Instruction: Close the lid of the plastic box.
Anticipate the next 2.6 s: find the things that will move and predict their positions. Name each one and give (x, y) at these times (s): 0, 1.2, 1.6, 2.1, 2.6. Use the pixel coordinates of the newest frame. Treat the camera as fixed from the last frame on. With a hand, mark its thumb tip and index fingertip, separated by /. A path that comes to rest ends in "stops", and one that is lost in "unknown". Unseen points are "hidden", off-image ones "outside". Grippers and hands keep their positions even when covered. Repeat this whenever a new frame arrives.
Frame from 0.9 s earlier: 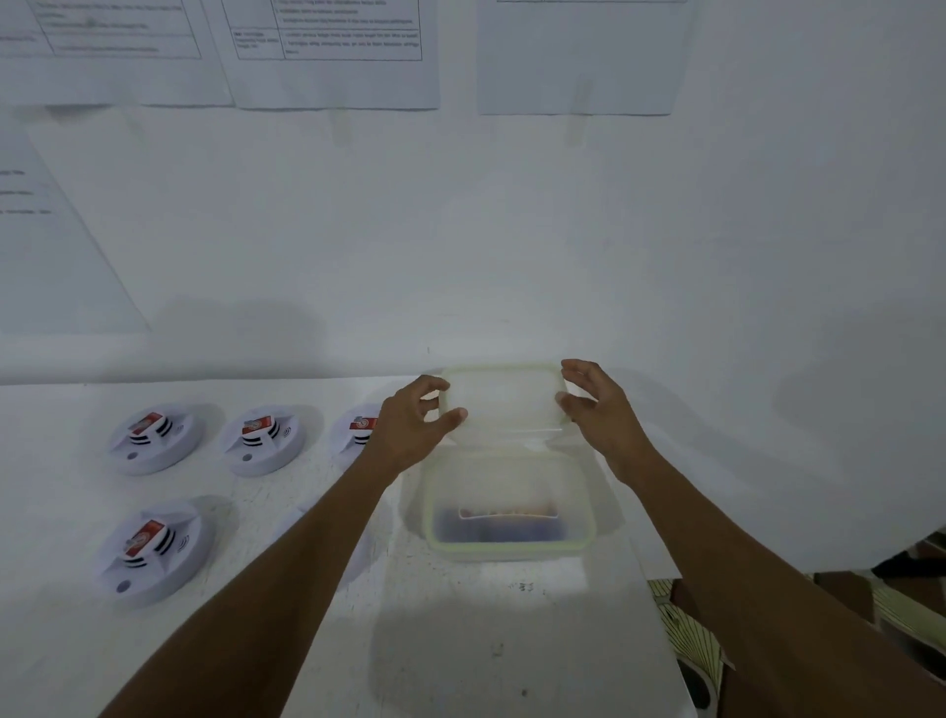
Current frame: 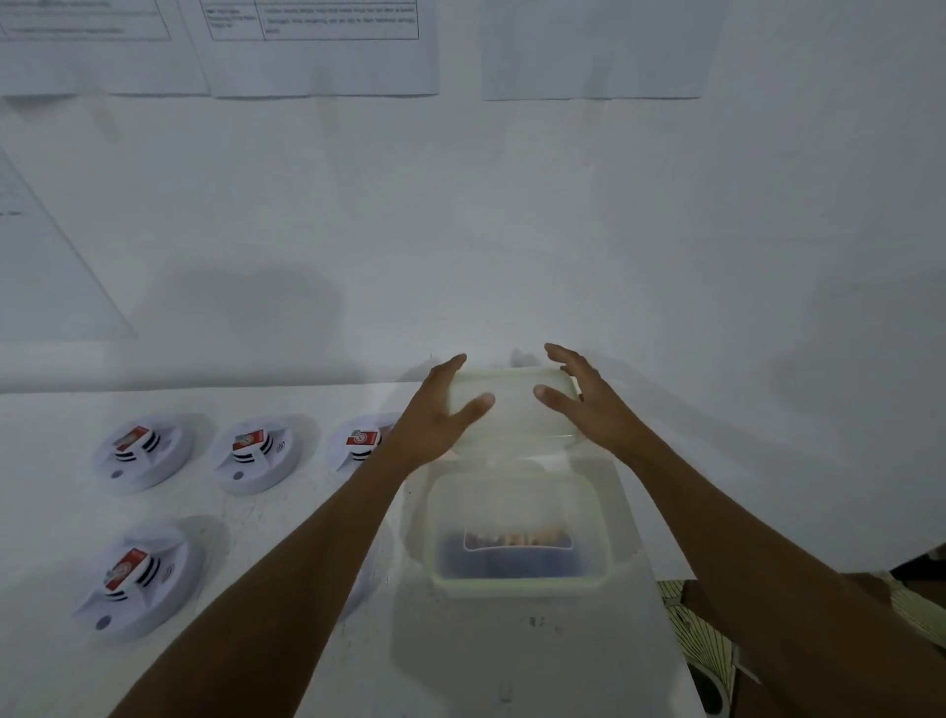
translucent plastic box with batteries: (517, 533) (518, 529) (515, 522) (518, 487) (518, 487)
left hand: (491, 397)/(464, 355) (448, 489)/(450, 455) (456, 522)/(444, 476) (427, 493)/(415, 447) (128, 647)/(149, 557)
right hand: (532, 388)/(542, 348) (581, 463)/(580, 453) (579, 525)/(579, 491) (572, 487)/(582, 457) (263, 643)/(299, 566)

